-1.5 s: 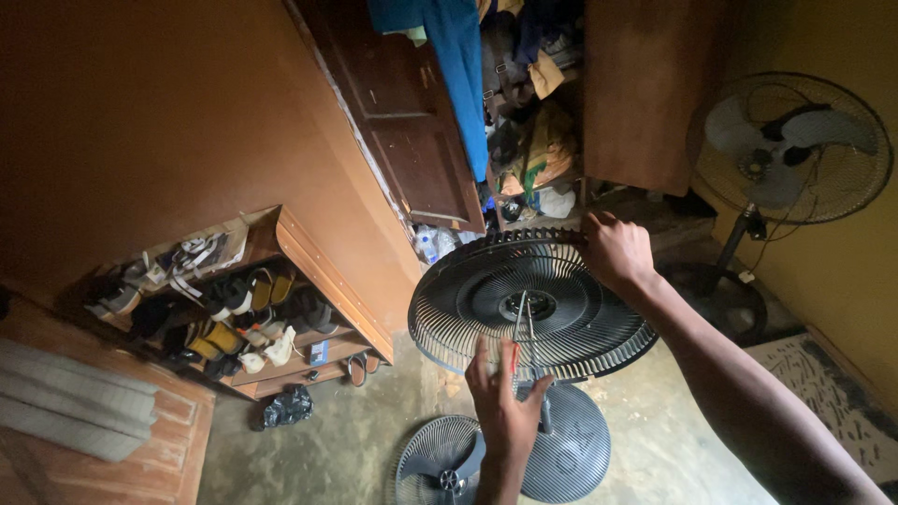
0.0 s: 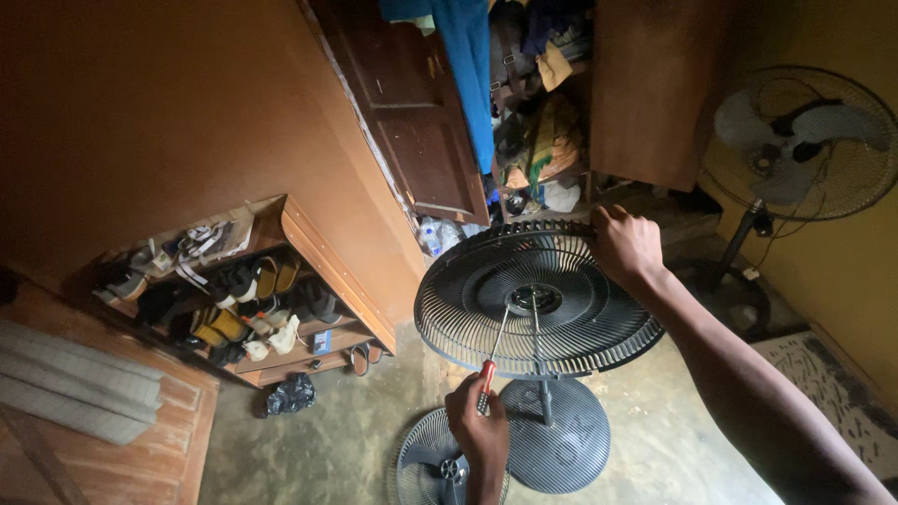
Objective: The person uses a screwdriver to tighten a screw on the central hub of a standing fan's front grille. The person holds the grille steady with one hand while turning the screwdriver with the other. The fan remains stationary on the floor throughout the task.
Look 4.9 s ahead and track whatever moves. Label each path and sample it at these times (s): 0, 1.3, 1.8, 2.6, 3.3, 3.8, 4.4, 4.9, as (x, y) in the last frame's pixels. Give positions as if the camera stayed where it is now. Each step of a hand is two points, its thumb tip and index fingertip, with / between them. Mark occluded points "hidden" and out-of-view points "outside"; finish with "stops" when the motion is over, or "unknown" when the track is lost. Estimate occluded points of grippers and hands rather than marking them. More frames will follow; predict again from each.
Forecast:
left hand: (491, 395)/(482, 377) (496, 389)/(484, 376) (496, 384)/(481, 368) (497, 381)/(477, 362) (484, 378)/(471, 362) (491, 373)/(481, 358) (494, 377)/(491, 351) (489, 377)/(485, 356)

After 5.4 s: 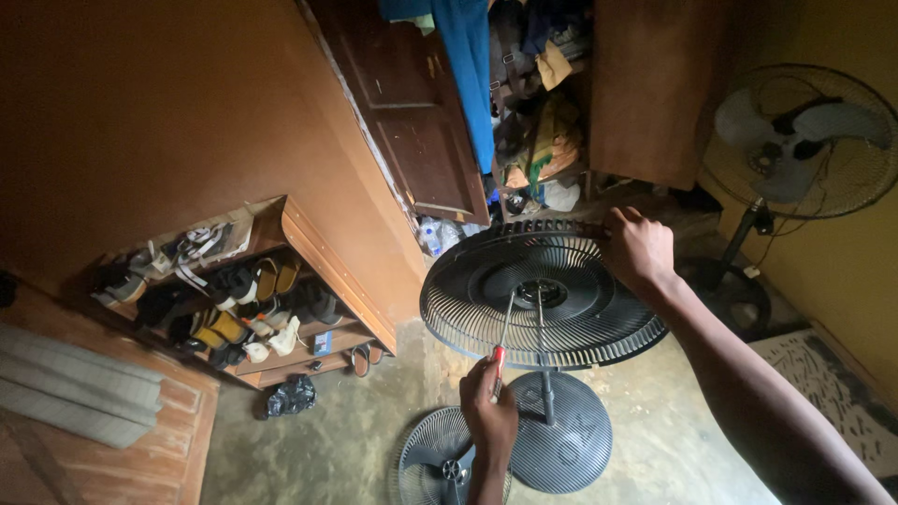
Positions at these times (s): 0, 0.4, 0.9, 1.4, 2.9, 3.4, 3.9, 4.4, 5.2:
red-handled screwdriver: (500, 351) (502, 350) (498, 351) (497, 351) (500, 359) (503, 360) (513, 359) stops
left hand: (501, 378)/(491, 359) (500, 370)/(488, 351) (491, 365)/(483, 348) (489, 365)/(481, 350) (494, 381)/(488, 365) (505, 383)/(495, 362) (525, 392)/(497, 359) (517, 406)/(498, 390) (526, 407)/(498, 390)
right hand: (598, 238)/(611, 226) (596, 236)/(613, 227) (598, 237)/(614, 225) (600, 237)/(615, 226) (584, 249)/(613, 233) (536, 358)/(533, 372) (519, 366)/(512, 382) (521, 368)/(514, 387) (520, 367)/(507, 383)

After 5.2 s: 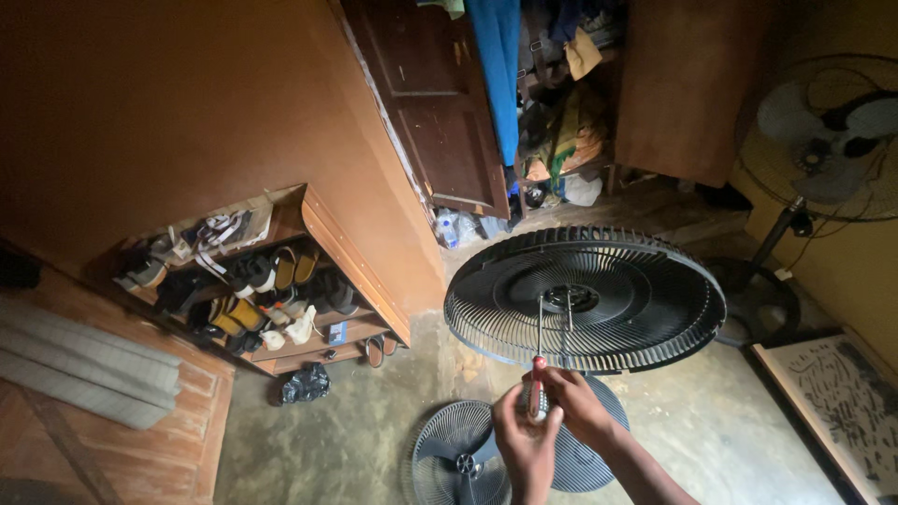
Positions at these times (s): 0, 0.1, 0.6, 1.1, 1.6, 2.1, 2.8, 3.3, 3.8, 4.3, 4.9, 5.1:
red-handled screwdriver: (539, 362) (539, 365) (539, 361) (536, 360) (542, 354) (537, 356) (545, 451) (601, 454) (649, 496) (647, 497) (638, 463) (639, 460)
small metal screw: hidden hidden hidden hidden hidden hidden hidden (698, 442) (713, 440) (702, 406) (705, 394) (707, 392)
left hand: (548, 408)/(518, 389) (521, 402)/(529, 387) (533, 401)/(514, 398) (542, 400)/(519, 384) (555, 407)/(537, 379) (548, 405)/(532, 379) (571, 474)/(566, 458) (592, 494)/(588, 476) outside outside outside/(618, 485) outside/(620, 491)
right hand: (542, 366)/(527, 382) (544, 367)/(525, 382) (547, 365)/(529, 379) (540, 364)/(533, 379) (543, 356)/(535, 378) (546, 357)/(541, 379) (625, 445)/(614, 439) (697, 441)/(681, 423) (715, 433)/(701, 414) (720, 401)/(702, 390) (732, 377)/(704, 371) (733, 376)/(705, 370)

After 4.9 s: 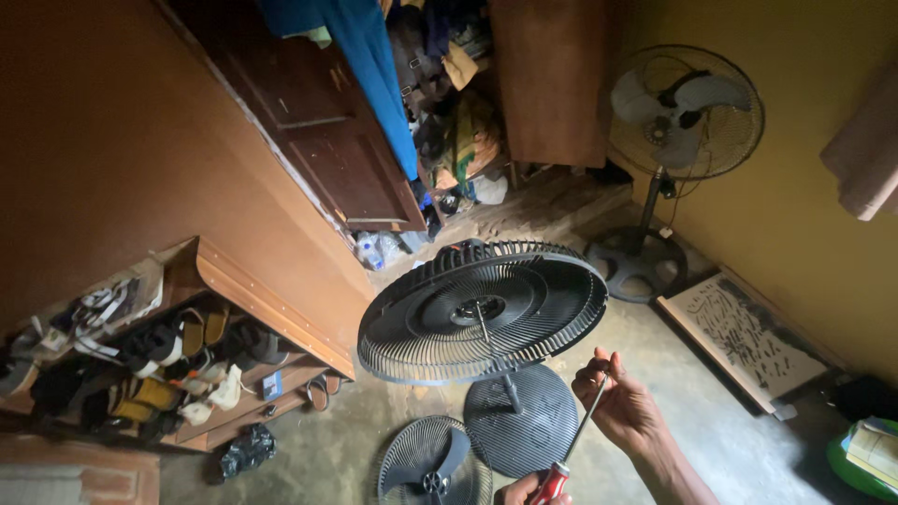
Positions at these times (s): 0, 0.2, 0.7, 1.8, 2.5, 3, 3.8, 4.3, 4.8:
red-handled screwdriver: (571, 449) (573, 445) (570, 442) (576, 447) (554, 440) (496, 401) (488, 374) stops
small metal screw: (603, 375) (606, 372) (605, 365) (614, 370) (571, 357) hidden hidden hidden hidden
left hand: (564, 499)/(558, 476) (566, 494)/(562, 479) (557, 472)/(573, 476) (571, 489)/(570, 479) (559, 481)/(540, 463) (499, 424)/(509, 427) (491, 391)/(500, 392) stops
right hand: (621, 354)/(599, 353) (622, 352)/(601, 352) (612, 359)/(603, 357) (622, 373)/(608, 374) (587, 356)/(567, 354) (535, 376)/(520, 379) (531, 374)/(521, 378) (539, 374)/(530, 380) (541, 371)/(532, 377)

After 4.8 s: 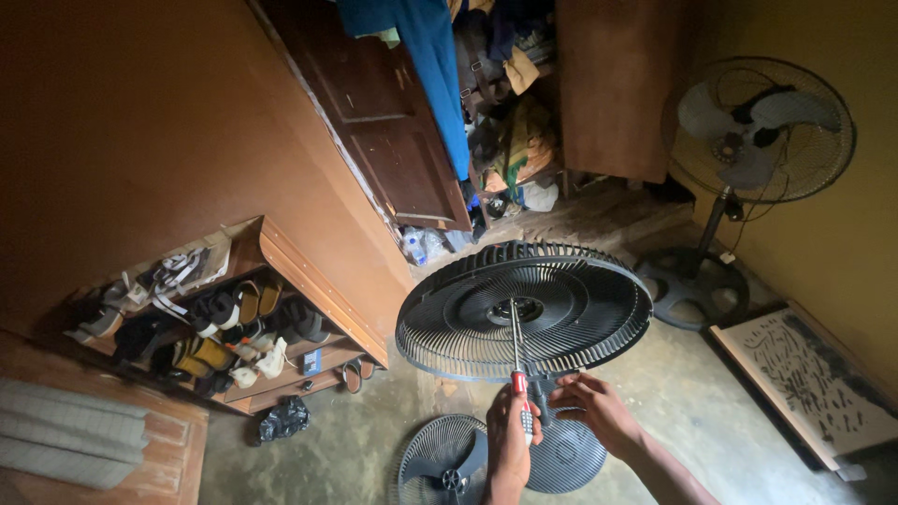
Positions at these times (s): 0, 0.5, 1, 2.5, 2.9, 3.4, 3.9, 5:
left hand: (518, 385)/(531, 395) (516, 388)/(530, 394) (512, 391)/(525, 399) (519, 373)/(529, 382) (520, 373)/(530, 383) (516, 383)/(509, 365) (524, 393)/(509, 363) (547, 422)/(499, 383)
right hand: (572, 378)/(562, 383) (575, 378)/(565, 382) (575, 364)/(563, 368) (537, 231)/(527, 209) (538, 232)/(525, 208) (534, 243)/(529, 218) (535, 349)/(530, 357) (522, 362)/(510, 378)

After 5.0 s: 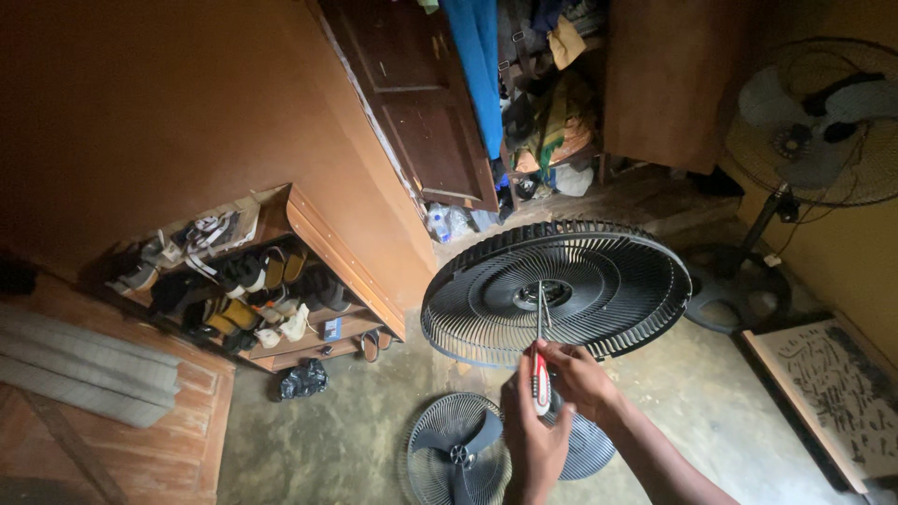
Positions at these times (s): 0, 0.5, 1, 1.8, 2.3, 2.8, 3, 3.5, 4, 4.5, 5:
left hand: (564, 405)/(520, 361) (550, 409)/(541, 367) (559, 401)/(545, 372) (577, 398)/(542, 373) (559, 391)/(532, 377) (556, 391)/(532, 378) (557, 395)/(534, 371) (553, 394)/(532, 373) (554, 395)/(530, 379) (541, 385)/(542, 380) (531, 385)/(546, 388)

